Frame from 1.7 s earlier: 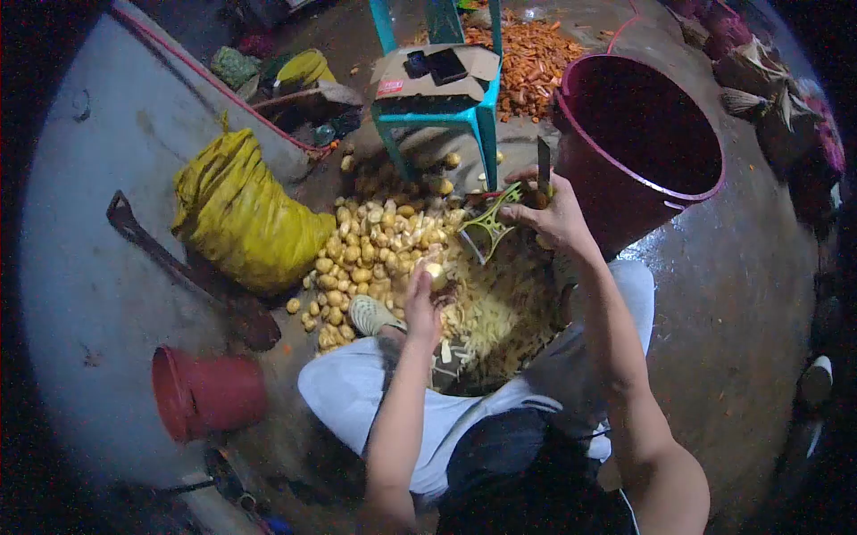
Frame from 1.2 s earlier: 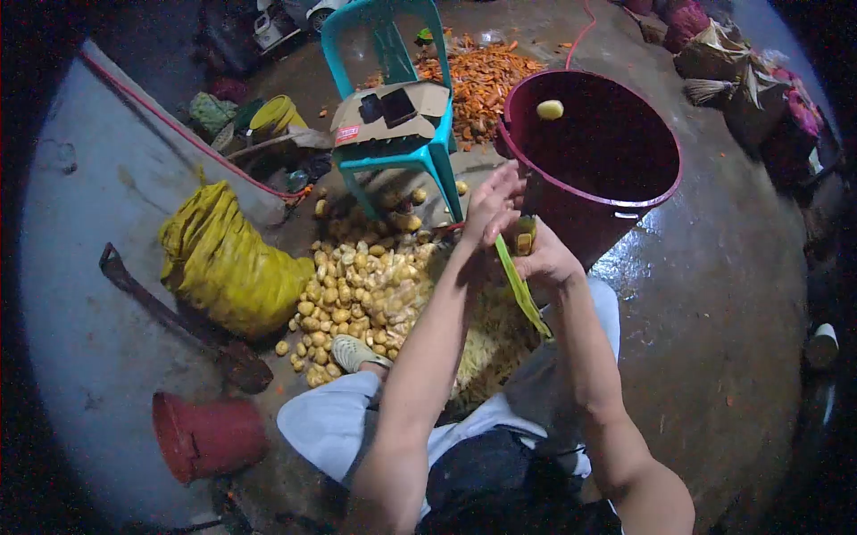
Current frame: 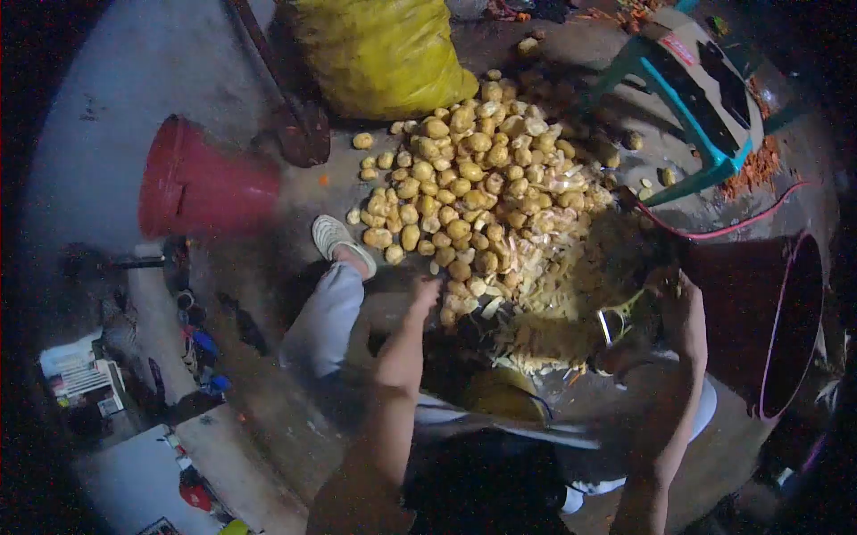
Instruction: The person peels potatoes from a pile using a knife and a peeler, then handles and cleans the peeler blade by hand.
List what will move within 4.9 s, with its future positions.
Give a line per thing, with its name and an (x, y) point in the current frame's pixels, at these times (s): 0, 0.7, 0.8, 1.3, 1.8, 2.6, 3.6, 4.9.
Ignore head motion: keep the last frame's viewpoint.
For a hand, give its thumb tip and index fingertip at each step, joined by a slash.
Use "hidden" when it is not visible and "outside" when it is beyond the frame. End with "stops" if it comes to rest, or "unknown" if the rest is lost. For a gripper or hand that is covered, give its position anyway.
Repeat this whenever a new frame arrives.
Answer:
large oval potato: hidden hidden hidden (376, 238) (523, 227) (617, 362) (624, 380) (608, 432)
knife with green handle: hidden hidden hidden hidden (601, 288) (665, 307) (643, 320) (630, 395)
green Y-shaped peeler: (621, 316) hidden hidden hidden hidden (636, 357) hidden hidden
left hand: (439, 281)/(437, 281) (394, 218)/(387, 215) (394, 217)/(387, 213) (398, 214)/(389, 211) (538, 241)/(522, 223) (624, 368)/(626, 347) (611, 406)/(610, 349) (585, 471)/(617, 387)
right hand: (660, 290)/(657, 281) (630, 281)/(631, 268) (629, 282)/(630, 269) (619, 284)/(623, 267) (620, 308)/(621, 283) (674, 335)/(673, 327) (645, 346)/(644, 330) (581, 466)/(605, 405)

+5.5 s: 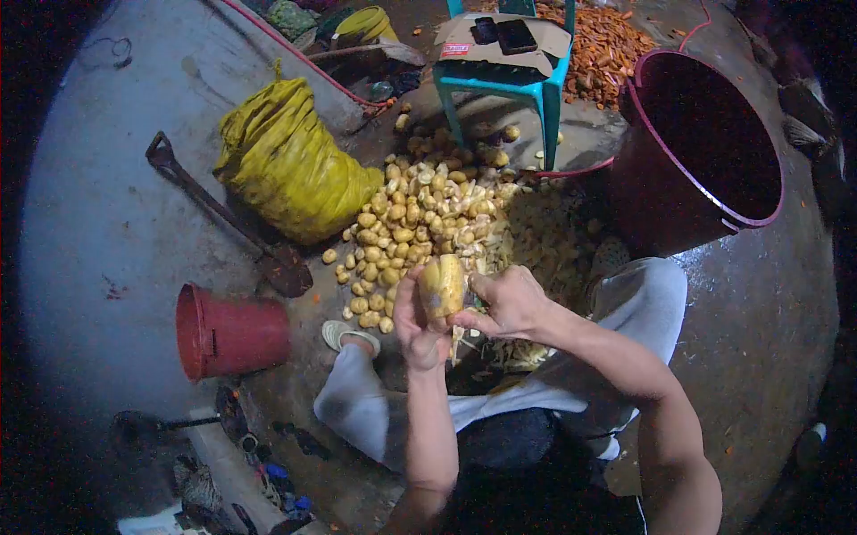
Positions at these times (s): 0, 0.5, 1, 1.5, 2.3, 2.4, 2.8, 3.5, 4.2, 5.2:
large oval potato: (442, 286) (447, 301) (457, 308) (444, 292) (457, 314) (452, 309) (445, 297) (462, 310) (446, 290) (458, 290)
knife with green handle: (451, 302) (465, 273) (472, 282) (460, 315) (474, 287) (474, 288) (462, 318) (476, 281) (461, 309) (460, 311)
left hand: (447, 322)/(420, 268) (446, 334)/(431, 270) (460, 347)/(446, 274) (454, 327)/(420, 272) (459, 354)/(443, 274) (459, 349)/(437, 270) (459, 333)/(418, 268) (464, 353)/(447, 269) (456, 320)/(420, 268) (474, 327)/(434, 265)
right hand: (451, 324)/(487, 300) (463, 343)/(478, 286) (467, 352)/(482, 294) (458, 338)/(490, 305) (471, 359)/(485, 296) (468, 355)/(489, 297) (460, 344)/(490, 302) (472, 357)/(488, 293) (468, 323)/(502, 299) (468, 326)/(499, 300)

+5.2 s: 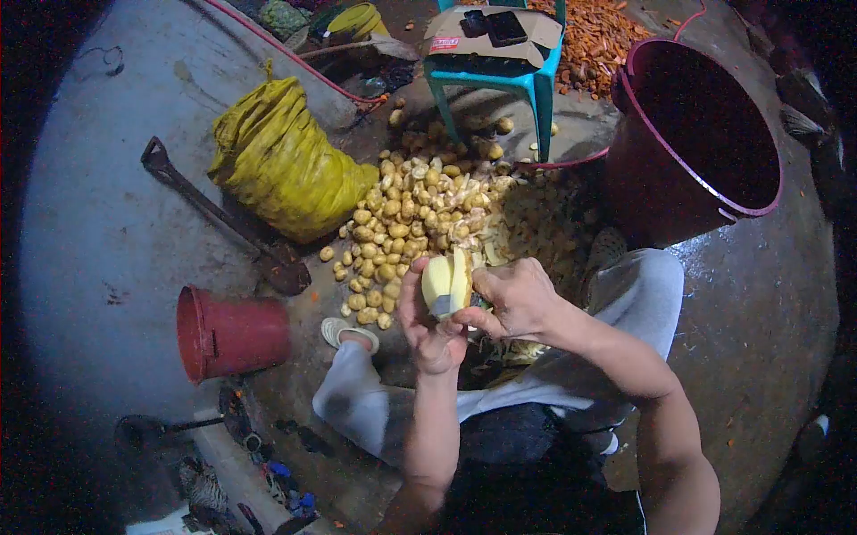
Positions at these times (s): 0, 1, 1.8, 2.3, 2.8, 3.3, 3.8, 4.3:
large oval potato: (443, 285) (448, 305) (455, 310) (446, 305) (444, 300) (450, 309) (439, 290) (455, 295)
knife with green handle: (447, 306) (458, 288) (464, 273) (453, 295) (464, 272) (463, 281) (465, 281) (472, 261)
left hand: (459, 322)/(420, 260) (450, 346)/(436, 268) (452, 348)/(444, 273) (452, 349)/(432, 269) (448, 335)/(426, 263) (456, 354)/(438, 272) (441, 328)/(417, 262) (443, 331)/(447, 264)
right hand: (455, 321)/(488, 294) (458, 343)/(483, 293) (464, 356)/(486, 284) (455, 348)/(486, 297) (459, 340)/(487, 285) (460, 355)/(489, 300) (458, 313)/(477, 293) (461, 336)/(491, 282)

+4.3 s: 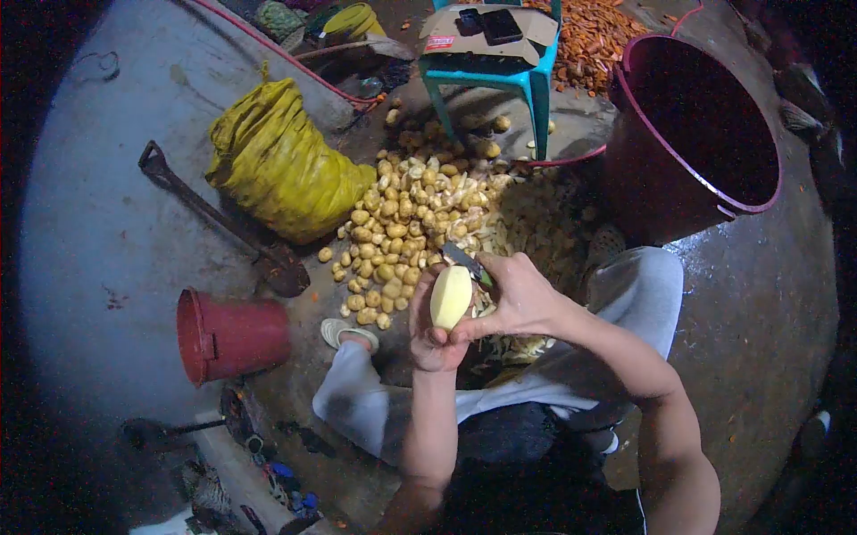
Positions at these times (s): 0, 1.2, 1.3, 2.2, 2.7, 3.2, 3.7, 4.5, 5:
large oval potato: (450, 297) (433, 282) (430, 273) (343, 280) (354, 276) (423, 292) (456, 295) (455, 291) (444, 284)
knife with green handle: (467, 262) (447, 268) (451, 271) hidden hidden (473, 220) (485, 235) (495, 225) (508, 195)
green Y-shaped peeler: hidden hidden hidden (475, 277) (500, 257) (442, 267) (464, 274) (467, 271) (477, 239)
left hand: (437, 333)/(441, 265) (429, 305)/(411, 277) (427, 298)/(408, 271) (330, 286)/(336, 271) (357, 289)/(352, 262) (426, 314)/(421, 273) (459, 316)/(449, 271) (453, 315)/(451, 260) (432, 310)/(446, 262)
right hand: (456, 338)/(486, 282) (438, 299)/(475, 275) (434, 294)/(470, 278) (483, 277)/(486, 269) (497, 256)/(502, 248) (454, 269)/(455, 243) (471, 277)/(473, 238) (482, 268)/(482, 219) (483, 243)/(488, 200)

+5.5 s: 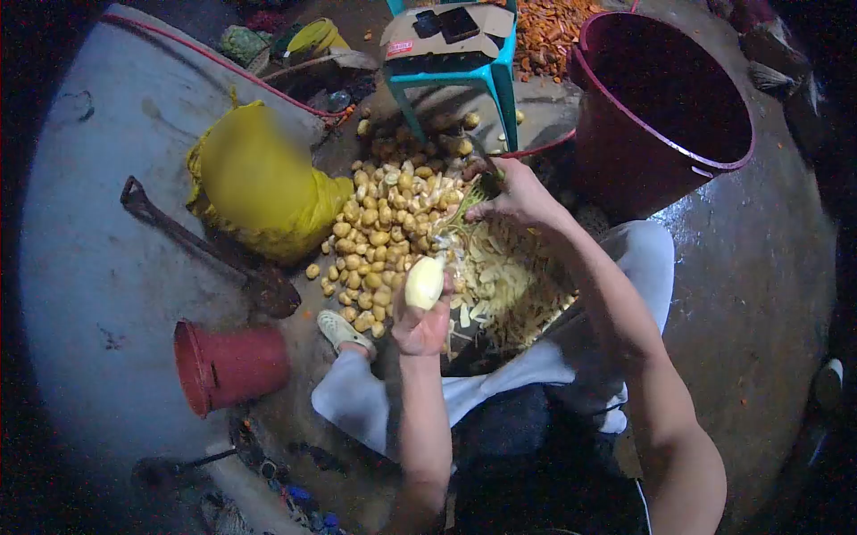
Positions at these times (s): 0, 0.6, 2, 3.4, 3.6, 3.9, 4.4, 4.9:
large oval potato: (424, 284) (424, 285) (446, 228) (441, 292) (437, 296) (435, 293) (440, 284) (440, 295)
knife with green handle: (489, 166) (489, 156) (501, 166) (478, 182) (476, 179) (496, 164) (485, 177) (478, 203)
green Y-shaped peeler: (462, 214) (463, 207) (469, 209) (454, 257) (459, 243) (453, 224) (459, 247) (458, 283)
left hand: (416, 313)/(414, 264) (412, 318)/(420, 261) (450, 248)/(435, 223) (434, 314)/(431, 283) (425, 317)/(427, 282) (417, 318)/(426, 278) (437, 314)/(422, 266) (453, 323)/(428, 275)
right hand: (464, 216)/(468, 178) (465, 214)/(468, 175) (485, 191)/(488, 158) (454, 239)/(453, 205) (460, 221)/(466, 186) (463, 216)/(468, 182) (461, 232)/(463, 202) (457, 263)/(452, 223)

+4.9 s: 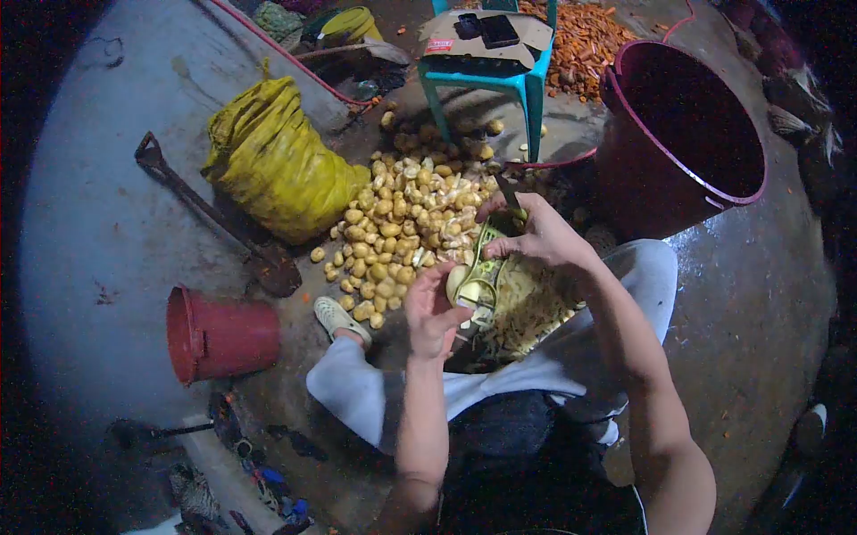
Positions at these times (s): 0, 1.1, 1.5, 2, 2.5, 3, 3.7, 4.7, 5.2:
large oval potato: (462, 285) (441, 281) (460, 286) (474, 290) (459, 287) (461, 271) (497, 270) hidden hidden
knife with green handle: (512, 201) (540, 171) (530, 190) (545, 171) (550, 160) (548, 181) (579, 203) hidden hidden
green Y-shaped peeler: (482, 274) (498, 227) (487, 261) (506, 234) (501, 217) (518, 226) (563, 261) (526, 225) hidden
left hand: (473, 313)/(451, 264) (416, 306)/(441, 260) (450, 298)/(446, 267) (468, 303)/(463, 271) (429, 293)/(455, 266) (435, 271)/(465, 248) (493, 248)/(502, 254) (416, 308)/(417, 312) (406, 270)/(401, 270)
right hand: (484, 255)/(484, 217) (505, 213)/(512, 178) (493, 240)/(498, 204) (508, 219)/(512, 181) (512, 193)/(525, 162) (530, 210)/(537, 175) (570, 242)/(568, 205) (529, 224)/(529, 214) (528, 222)/(527, 211)

